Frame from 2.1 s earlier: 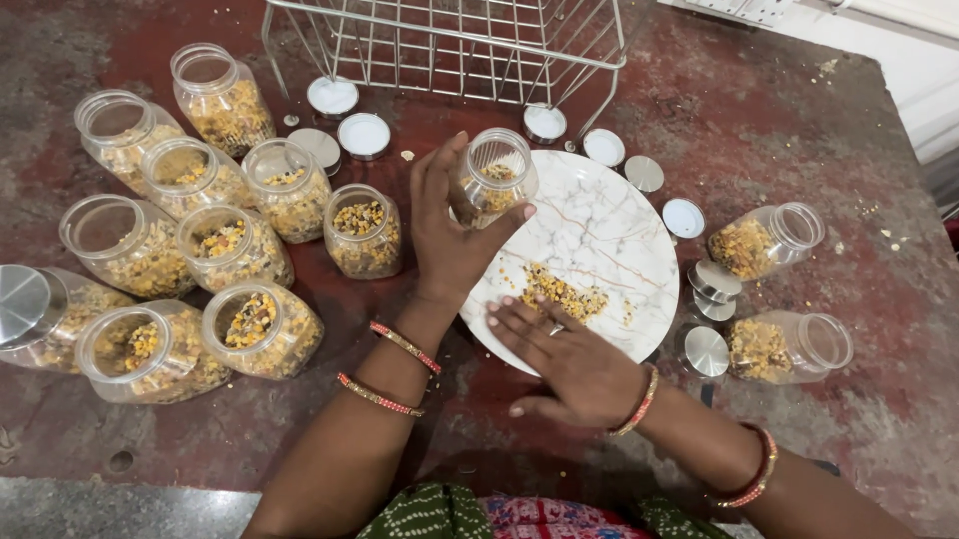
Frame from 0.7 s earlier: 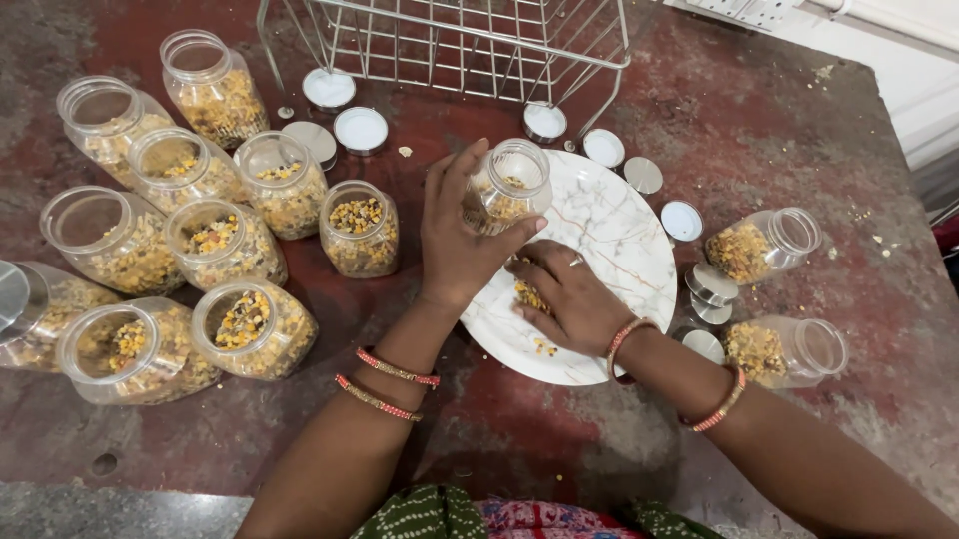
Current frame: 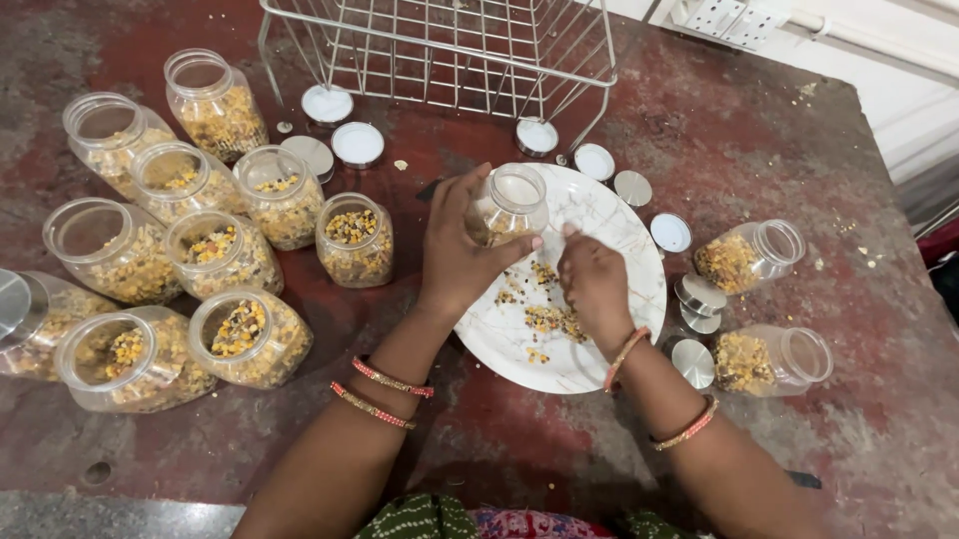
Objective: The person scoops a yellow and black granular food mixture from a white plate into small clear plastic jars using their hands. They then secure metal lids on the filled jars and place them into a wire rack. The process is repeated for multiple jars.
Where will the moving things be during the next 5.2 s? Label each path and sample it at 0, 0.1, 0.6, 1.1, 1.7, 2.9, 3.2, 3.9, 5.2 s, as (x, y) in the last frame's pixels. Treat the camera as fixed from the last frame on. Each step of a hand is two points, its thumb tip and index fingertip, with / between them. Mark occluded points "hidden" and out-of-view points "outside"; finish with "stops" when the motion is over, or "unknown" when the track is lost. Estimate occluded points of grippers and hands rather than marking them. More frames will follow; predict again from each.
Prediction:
small clear plastic jar: (506, 207) (509, 208) (511, 213) (522, 225) (520, 226) (519, 225) (522, 225) (504, 208) (492, 199)
yellow and black granular mixture: (551, 311) (552, 310) (553, 308) (555, 307) (552, 310) (550, 307) (552, 308) (549, 304) (516, 339)
left hand: (536, 245)/(486, 168) (538, 245)/(490, 168) (536, 252)/(495, 171) (542, 268)/(513, 182) (542, 271)/(512, 184) (542, 270)/(513, 184) (542, 267)/(512, 184) (532, 245)/(488, 166) (520, 234)/(469, 162)
right hand: (567, 235)/(568, 267) (585, 217)/(584, 252) (605, 185)/(604, 216) (627, 108)/(615, 155) (625, 107)/(603, 157) (610, 129)/(598, 177) (625, 137)/(616, 186) (566, 322)/(597, 266) (514, 365)/(499, 306)

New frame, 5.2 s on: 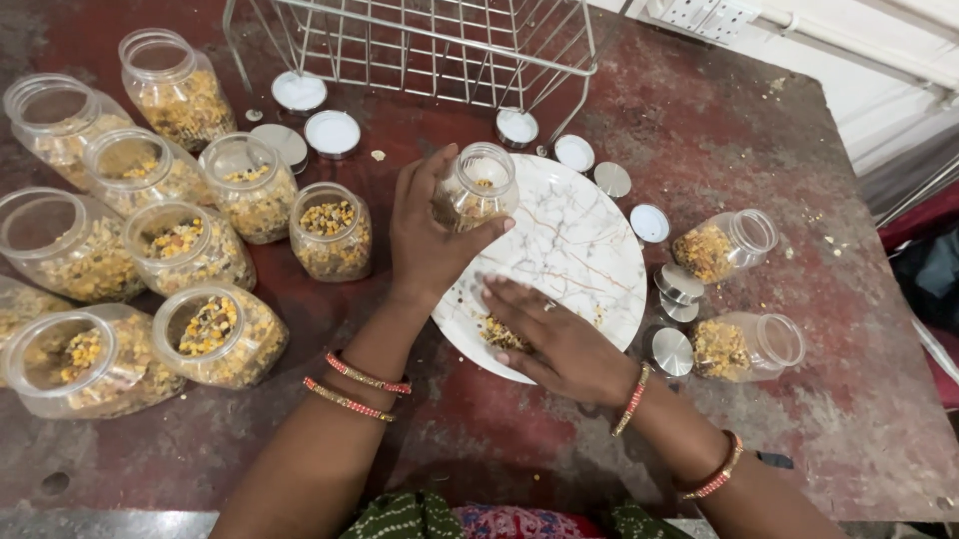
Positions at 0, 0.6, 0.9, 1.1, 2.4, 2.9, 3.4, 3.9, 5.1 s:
small clear plastic jar: (477, 189) (475, 189) (479, 189) (479, 189) (485, 199) (488, 200) (483, 197) (484, 196) (503, 212)
yellow and black granular mixture: (502, 331) (518, 306) (526, 304) (536, 301) (533, 321) (529, 314) (510, 327) (520, 319) (534, 303)
left hand: (505, 225)/(452, 151) (507, 224)/(452, 149) (509, 225)/(456, 149) (508, 225)/(455, 149) (513, 237)/(467, 159) (517, 241)/(469, 158) (510, 237)/(463, 160) (512, 234)/(463, 157) (525, 254)/(490, 171)
right hand: (501, 357)/(484, 298) (518, 391)/(500, 329) (510, 408)/(503, 321) (489, 398)/(484, 311) (596, 343)/(580, 333) (572, 297)/(549, 299) (496, 348)/(476, 288) (479, 315)/(495, 301) (606, 174)/(611, 201)

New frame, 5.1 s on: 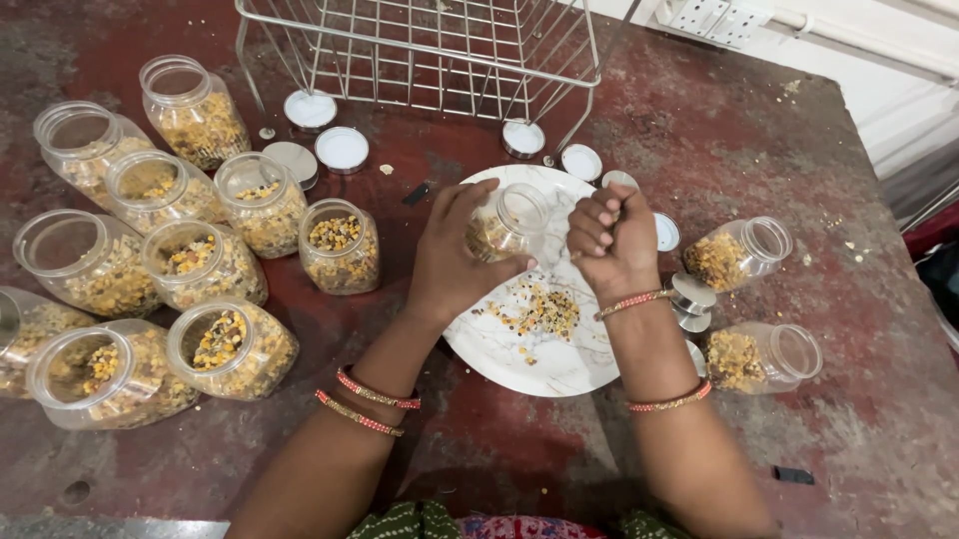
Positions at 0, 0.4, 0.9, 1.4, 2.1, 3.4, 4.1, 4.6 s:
small clear plastic jar: (506, 225) (514, 231) (511, 231) (512, 231) (508, 232) (496, 209) (485, 203) (488, 205)
yellow and black granular mixture: (542, 313) (543, 310) (541, 311) (542, 312) (539, 311) (522, 310) (510, 308) (500, 306)
left hand: (529, 266)/(493, 185) (535, 274)/(507, 189) (536, 275)/(504, 190) (534, 277)/(503, 190) (534, 276)/(505, 192) (526, 248)/(475, 173) (518, 238)/(463, 167) (518, 241)/(466, 170)
right hand: (611, 183)/(617, 210) (609, 118)/(605, 159) (599, 122)/(593, 164) (605, 133)/(592, 168) (614, 126)/(588, 173) (509, 349)/(547, 279) (486, 340)/(471, 305) (511, 395)/(501, 326)

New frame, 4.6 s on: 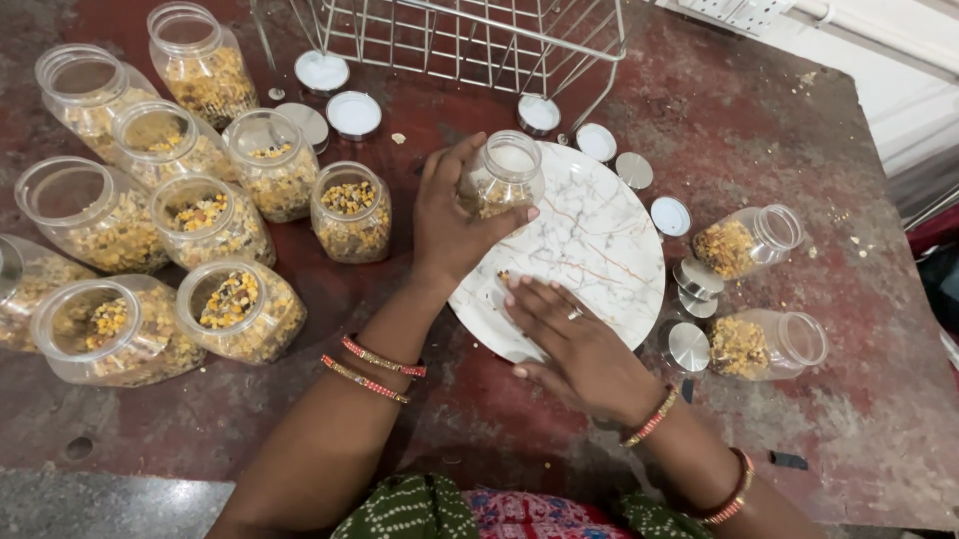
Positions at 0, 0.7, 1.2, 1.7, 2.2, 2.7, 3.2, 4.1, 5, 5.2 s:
small clear plastic jar: (502, 177) (501, 179) (503, 179) (502, 182) (504, 183) (508, 185) (512, 192) (518, 214) (492, 218) (446, 298)
yellow and black granular mixture: (508, 280) (541, 295) (544, 289) (550, 294) (555, 299) (546, 304) (540, 311) (552, 317) (569, 319) (554, 311)
left hand: (529, 216)/(481, 140) (531, 216)/(481, 140) (533, 219)/(483, 144) (531, 221)/(484, 145) (533, 222)/(487, 146) (534, 228)/(490, 146) (539, 235)/(500, 153) (542, 262)/(526, 174) (523, 264)/(465, 165) (475, 335)/(408, 241)
right hand: (516, 368)/(509, 299) (528, 390)/(518, 316) (506, 394)/(504, 301) (496, 364)/(529, 276) (553, 388)/(541, 310) (522, 332)/(553, 259) (563, 336)/(542, 317) (547, 207)/(538, 188) (649, 365)/(636, 336) (640, 327)/(613, 320)

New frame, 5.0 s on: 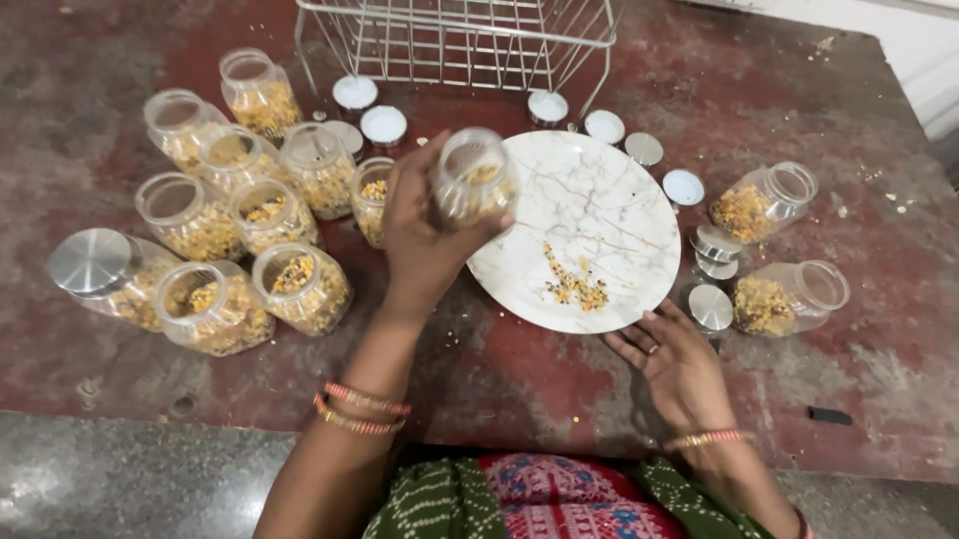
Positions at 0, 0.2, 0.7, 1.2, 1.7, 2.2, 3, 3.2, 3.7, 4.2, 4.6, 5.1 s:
small clear plastic jar: (475, 178) (440, 245) (423, 294) (520, 251) (513, 254) stops
white marble-patterned plate: (571, 232) (565, 232) (615, 218) (697, 136) (531, 103) (483, 73) (493, 56) (496, 51) (508, 38) (522, 28) (529, 20) (574, 1)
yellow and black granular mixture: (577, 286) (562, 280) (599, 266) (667, 201) (540, 186) (499, 153) (499, 174) (501, 184) (506, 198) (517, 241) stops
left hand: (509, 220)/(453, 140) (471, 281)/(409, 204) (443, 327)/(391, 254) (544, 278)/(487, 203) (410, 155)/(451, 125) (390, 141)/(429, 116) (402, 142)/(435, 110) (398, 142)/(436, 109) (428, 144)/(440, 114) (488, 156)/(456, 120) (495, 154)/(461, 118) (516, 158)/(485, 113)
right hand: (655, 320)/(645, 298) (645, 287)/(622, 286) (711, 285)/(695, 290) (811, 240)/(789, 262) (673, 171)/(639, 172) (606, 113)/(560, 92) (602, 110)/(551, 89) (604, 110)/(556, 91) (604, 107)/(553, 90) (607, 108)/(557, 88) (625, 118)/(576, 88) (628, 124)/(569, 99)

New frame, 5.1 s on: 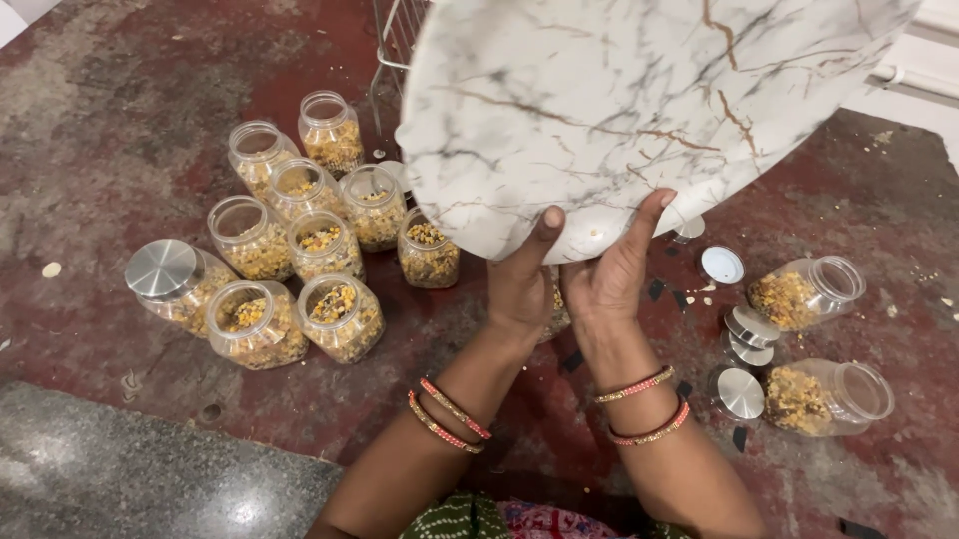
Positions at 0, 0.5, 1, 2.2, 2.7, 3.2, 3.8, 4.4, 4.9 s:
small clear plastic jar: (557, 307) (557, 307) (557, 307) (577, 306) (567, 283) (562, 285) (556, 295) stops
white marble-patterned plate: (632, 78) (614, 77) (634, 79) (589, 301) (559, 298) stops
round metal jar lid: (740, 394) (740, 394) (740, 394) (740, 394) (729, 380) (705, 348) (583, 281) stops
yellow and black granular mixture: (549, 296) (549, 296) (549, 296) (577, 311) (568, 282) (562, 283) (547, 306) stops
left hand: (559, 219)/(534, 170) (543, 215)/(518, 167) (570, 226)/(549, 180) (602, 342)/(575, 247) (588, 322)/(564, 234) (580, 332)/(549, 248) (574, 337)/(548, 263) stops
right hand: (674, 199)/(617, 163) (606, 218)/(603, 170) (651, 210)/(657, 169) (667, 354)/(651, 332) (719, 395)/(730, 364) (683, 370)/(720, 318) (580, 315)/(549, 255) (547, 296)/(555, 259) (561, 306)/(571, 264)

